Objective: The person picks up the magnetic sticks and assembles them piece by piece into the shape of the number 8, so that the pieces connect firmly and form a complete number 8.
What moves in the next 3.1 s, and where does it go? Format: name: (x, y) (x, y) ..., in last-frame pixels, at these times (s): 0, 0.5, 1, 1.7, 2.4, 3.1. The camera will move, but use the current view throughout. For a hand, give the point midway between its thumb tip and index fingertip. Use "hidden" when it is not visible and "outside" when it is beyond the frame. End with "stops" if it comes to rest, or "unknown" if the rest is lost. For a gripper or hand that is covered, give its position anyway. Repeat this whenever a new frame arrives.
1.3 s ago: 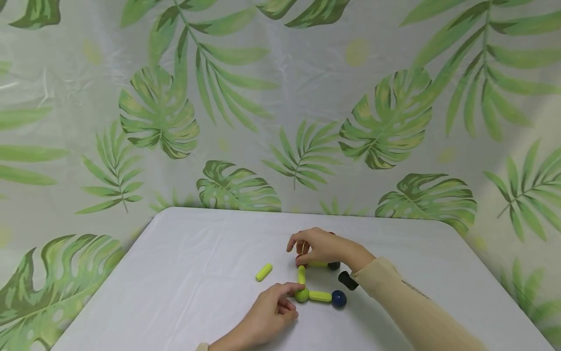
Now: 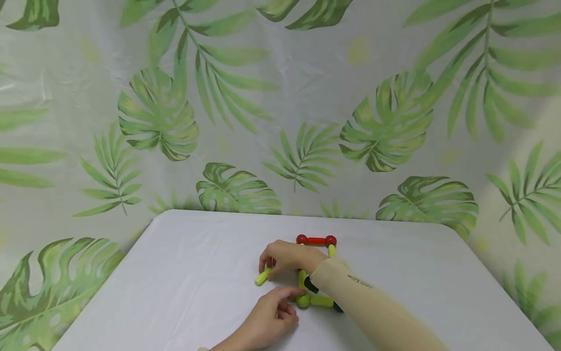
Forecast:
yellow-green magnetic stick: (263, 277) (263, 274) (279, 257) (323, 250) (341, 276) (340, 282)
right hand: (270, 275) (271, 274) (287, 259) (328, 254) (345, 281) (345, 287)

